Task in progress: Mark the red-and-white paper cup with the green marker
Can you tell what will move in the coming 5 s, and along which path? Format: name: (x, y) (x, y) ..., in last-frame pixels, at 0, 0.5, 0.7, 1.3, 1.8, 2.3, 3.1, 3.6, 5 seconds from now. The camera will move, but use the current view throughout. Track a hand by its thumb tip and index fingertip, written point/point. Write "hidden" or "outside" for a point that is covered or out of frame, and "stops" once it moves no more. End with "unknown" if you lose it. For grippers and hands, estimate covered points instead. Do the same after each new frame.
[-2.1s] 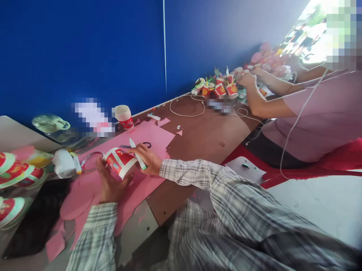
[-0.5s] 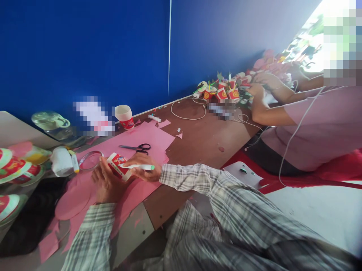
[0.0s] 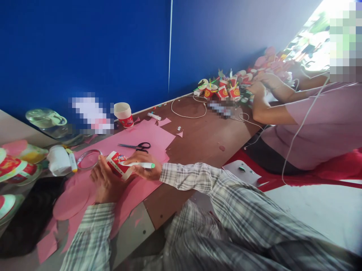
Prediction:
white marker with green end: (141, 165) (140, 168) (140, 168) (140, 167) (140, 168) (141, 166) (139, 163) (140, 162) (138, 176)
right hand: (131, 167)/(125, 164) (130, 170)/(124, 166) (131, 170)/(124, 167) (131, 169)/(124, 165) (131, 171)/(124, 169) (132, 168)/(126, 166) (132, 164)/(127, 164) (132, 162)/(126, 161) (128, 179)/(124, 177)

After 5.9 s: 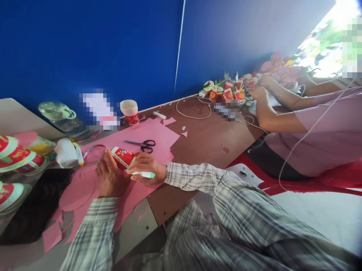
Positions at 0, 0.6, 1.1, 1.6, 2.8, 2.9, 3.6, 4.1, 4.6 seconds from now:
white marker with green end: (142, 174) (143, 170) (144, 171) (143, 172) (146, 159) (146, 159) (144, 167) (146, 158) (147, 159)
left hand: (129, 167)/(106, 151) (137, 169)/(107, 151) stops
right hand: (132, 178)/(129, 173) (134, 172)/(131, 168) (133, 174)/(130, 169) (133, 174)/(129, 170) (138, 159)/(134, 155) (139, 159)/(134, 155) (136, 169)/(134, 169) (139, 158)/(134, 156) (139, 159)/(135, 158)

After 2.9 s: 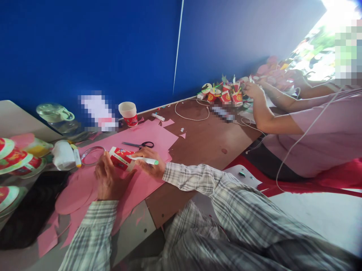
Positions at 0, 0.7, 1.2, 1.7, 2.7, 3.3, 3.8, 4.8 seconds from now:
white marker with green end: (144, 160) (142, 169) (145, 159) (145, 160) (144, 165) (145, 164) (146, 160) (146, 159)
right hand: (137, 160)/(132, 156) (135, 170)/(132, 170) (137, 160)/(133, 157) (138, 161)/(133, 159) (136, 165)/(133, 166) (136, 164)/(134, 164) (138, 159)/(135, 159) (138, 158)/(135, 157)

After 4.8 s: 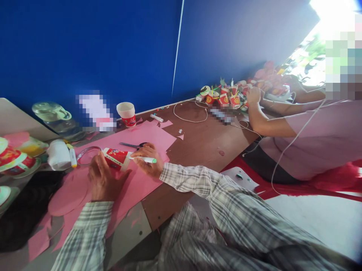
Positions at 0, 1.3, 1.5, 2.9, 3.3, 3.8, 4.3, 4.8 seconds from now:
right hand: (135, 158)/(132, 158) (132, 165)/(128, 160) (132, 164)/(128, 159) (136, 158)/(132, 156) stops

